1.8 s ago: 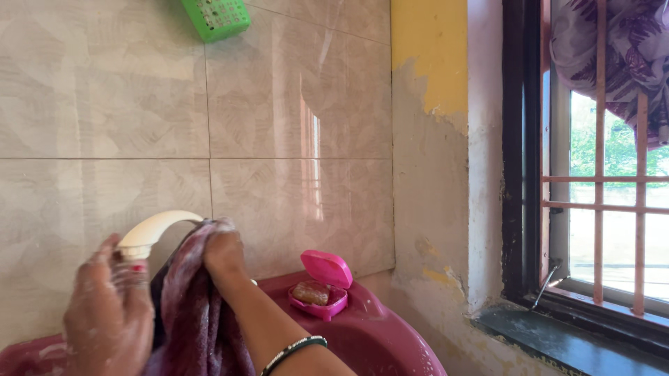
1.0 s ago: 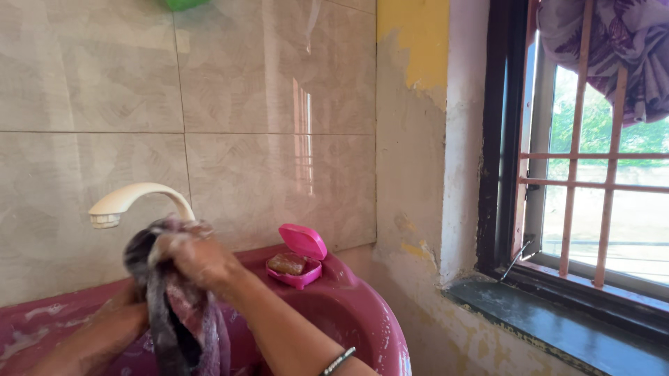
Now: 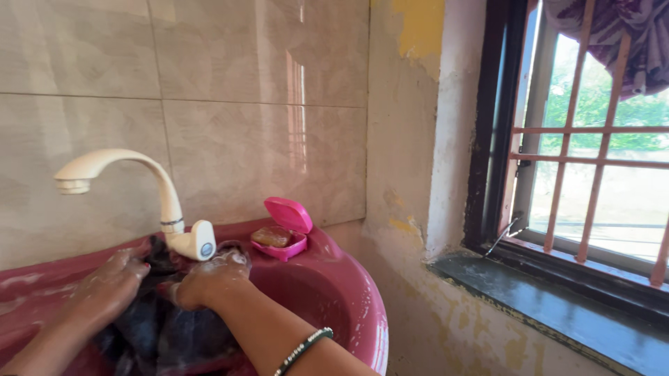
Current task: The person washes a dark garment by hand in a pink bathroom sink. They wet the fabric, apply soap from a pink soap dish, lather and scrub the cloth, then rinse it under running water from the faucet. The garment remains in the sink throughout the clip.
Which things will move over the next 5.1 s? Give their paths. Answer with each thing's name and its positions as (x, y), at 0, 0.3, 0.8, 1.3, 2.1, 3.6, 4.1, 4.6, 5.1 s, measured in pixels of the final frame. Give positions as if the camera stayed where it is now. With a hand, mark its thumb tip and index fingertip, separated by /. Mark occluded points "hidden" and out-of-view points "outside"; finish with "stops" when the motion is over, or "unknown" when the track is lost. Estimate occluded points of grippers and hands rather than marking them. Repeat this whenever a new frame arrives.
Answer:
dark maroon and grey cloth: (162, 322) (163, 334) (157, 340) (158, 336) (121, 351) outside outside outside outside
left hand: (142, 269)/(141, 254) (155, 251)/(168, 241) (169, 253)/(166, 269) (137, 295)/(138, 268) (85, 315)/(93, 284) outside outside outside outside
right hand: (158, 292)/(197, 263) (151, 290)/(185, 253) (184, 306)/(191, 291) (146, 308)/(167, 264) (97, 324)/(125, 287) outside outside outside outside

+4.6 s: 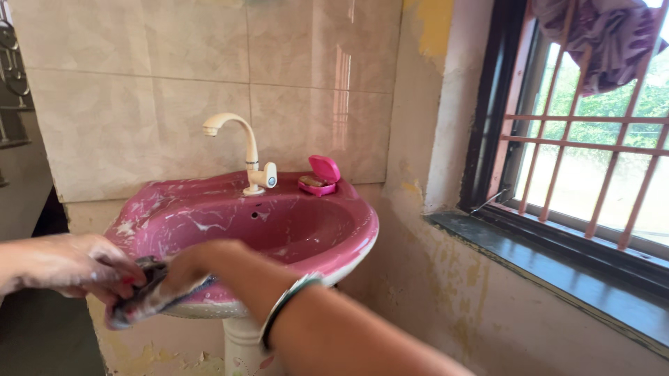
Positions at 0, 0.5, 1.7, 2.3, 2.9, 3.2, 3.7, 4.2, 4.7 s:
dark maroon and grey cloth: (146, 289) (176, 241) (272, 266) (242, 273) (272, 267) (276, 277) (274, 266) (268, 273) (270, 282)
left hand: (113, 288)/(134, 275) (96, 237)/(107, 225) (237, 266)/(240, 261) (244, 230)/(249, 232) (246, 230)/(251, 229) (240, 237)/(243, 246) (236, 229)/(248, 233) (236, 231)/(244, 236) (232, 240)/(243, 241)
right hand: (140, 311)/(141, 274) (87, 256)/(122, 220) (277, 262)/(278, 249) (236, 261)/(234, 251) (256, 268)/(251, 266) (261, 276)/(255, 276) (252, 245)/(249, 242) (245, 267)/(235, 255) (252, 274)/(236, 269)

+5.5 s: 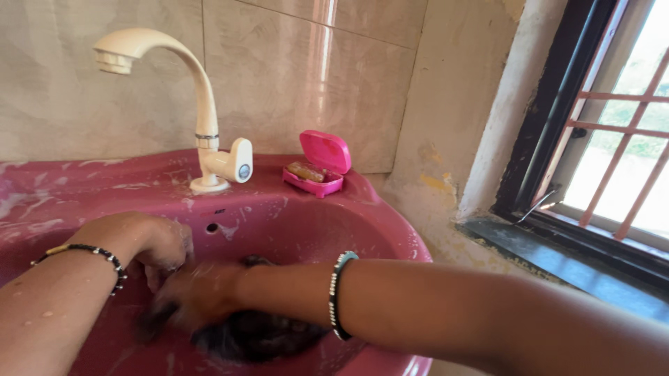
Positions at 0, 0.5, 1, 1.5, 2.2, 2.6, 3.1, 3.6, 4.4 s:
dark maroon and grey cloth: (246, 329) (204, 355) (183, 338) (185, 325) (212, 317) (251, 301) (259, 305) (271, 294) (336, 252)
left hand: (173, 264)/(187, 266) (193, 232)/(204, 239) (184, 191)/(183, 213) (186, 174)/(186, 195) (184, 160)/(185, 176) (182, 176)/(177, 180) (188, 205)/(195, 190) (182, 229)/(198, 195) (304, 176)/(359, 137)
right hand: (182, 324)/(159, 316) (122, 369)/(45, 345) (93, 306)/(44, 301) (115, 304)/(77, 292) (147, 261)/(121, 245) (190, 230)/(183, 219) (216, 245)/(213, 238) (287, 275)/(273, 268) (340, 219)/(337, 213)

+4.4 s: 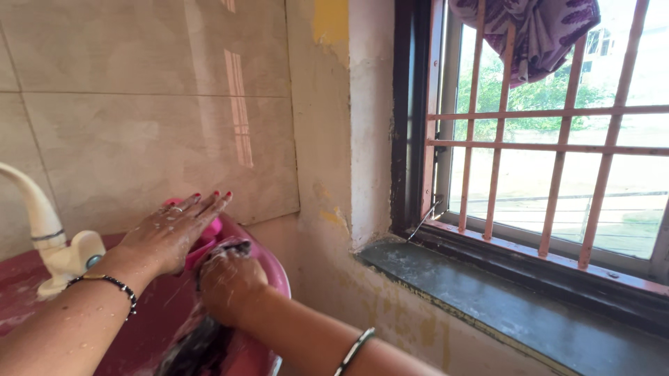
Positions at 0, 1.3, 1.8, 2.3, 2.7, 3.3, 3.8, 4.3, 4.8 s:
dark maroon and grey cloth: (209, 324) (202, 339) (180, 352) (174, 340) (139, 351) (157, 343) (168, 325) (135, 308) (185, 299)
pink soap dish with soap bar: (202, 235) (174, 284) outside stops
left hand: (170, 250)/(224, 198) (143, 323)/(194, 246) (109, 372)/(110, 310) (91, 267)/(73, 260) (94, 261)/(78, 271) (94, 259)/(75, 274) (90, 266)/(77, 255) (100, 258)/(71, 258) (99, 248)/(86, 259)
right hand: (207, 289)/(211, 280) (209, 291)/(209, 275) (195, 285)/(210, 274) (149, 270)/(169, 266) (109, 311)/(125, 302) (112, 331)/(148, 283) (166, 259)/(186, 246) (91, 276)/(84, 262) (147, 248)/(169, 228)

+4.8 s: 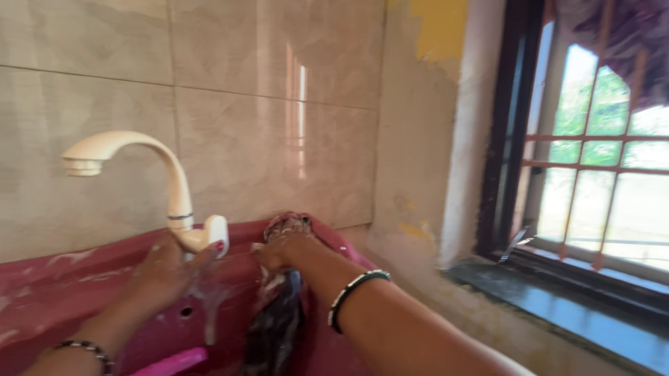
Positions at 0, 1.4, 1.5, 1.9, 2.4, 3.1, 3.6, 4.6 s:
dark maroon and grey cloth: (277, 308) (303, 315) (304, 314) (305, 350) (310, 328) (305, 354) outside (287, 318)
left hand: (221, 247)/(202, 256) (274, 312)/(279, 274) (276, 316)/(280, 272) (273, 324)/(279, 264) (304, 312)/(314, 245) (315, 313)/(318, 273) (283, 339)/(286, 334) (293, 282)/(285, 253)
right hand: (251, 252)/(265, 235) (282, 229)/(310, 222) (275, 236)/(309, 224) (299, 305)/(337, 235) (308, 285)/(322, 233) (334, 282)/(334, 248) (316, 335)/(302, 290) (349, 203)/(346, 192)

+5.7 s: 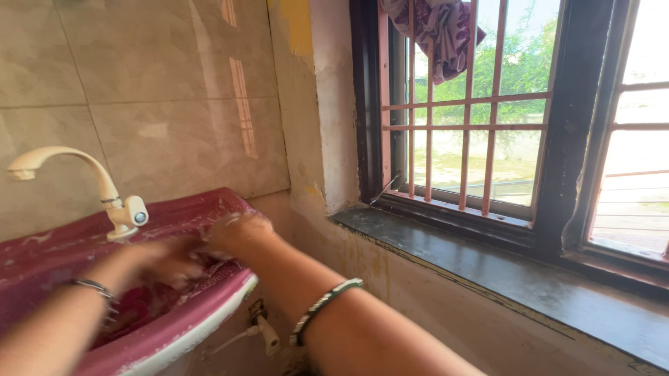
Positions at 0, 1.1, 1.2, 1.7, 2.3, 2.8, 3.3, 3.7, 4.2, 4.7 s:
dark maroon and grey cloth: (204, 272) (195, 251) (195, 254) (155, 259) (156, 260) (155, 266) (140, 265) (132, 272) (132, 254) (134, 255)
cream curved faucet: (92, 163) (92, 163) (92, 163) (79, 159) (84, 154) (83, 157) (90, 157) (90, 157) (96, 155) (105, 159)
left hand: (198, 278)/(222, 254) (145, 235)/(157, 226) (126, 236)/(135, 225) (131, 215)/(121, 212) (138, 209)/(117, 214) (137, 214)/(108, 219) (92, 214)/(101, 219) (96, 212)/(100, 223) (106, 213)/(115, 213) (84, 206)/(109, 211)
right hand: (226, 257)/(228, 231) (198, 248)/(198, 217) (207, 250)/(208, 219) (124, 275)/(154, 235) (127, 251)/(145, 236) (131, 258)/(128, 242) (123, 251)/(138, 245) (109, 269)/(118, 259) (129, 239)/(132, 238) (111, 229)/(129, 211)

